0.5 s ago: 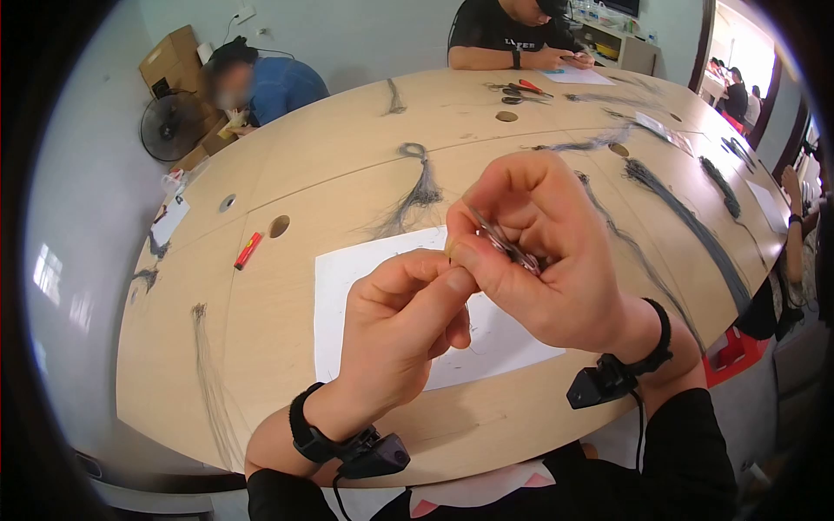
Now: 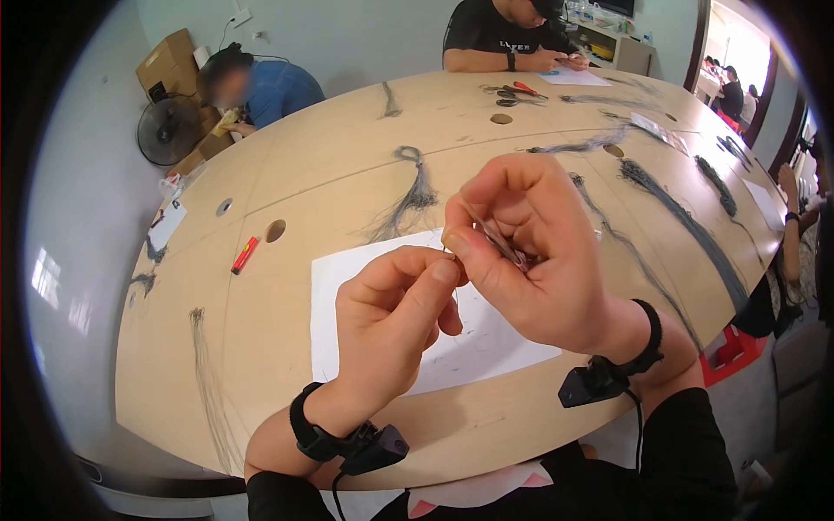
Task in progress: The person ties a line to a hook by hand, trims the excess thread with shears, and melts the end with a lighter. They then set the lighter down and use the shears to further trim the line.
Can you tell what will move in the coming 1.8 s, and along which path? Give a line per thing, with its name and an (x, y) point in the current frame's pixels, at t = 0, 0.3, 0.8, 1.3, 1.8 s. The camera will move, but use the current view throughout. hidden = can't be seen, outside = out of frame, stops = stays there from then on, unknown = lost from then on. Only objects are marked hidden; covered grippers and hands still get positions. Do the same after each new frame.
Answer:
small thread shears with pink handles: (503, 245) (497, 234) (500, 234) (513, 226) (503, 242)

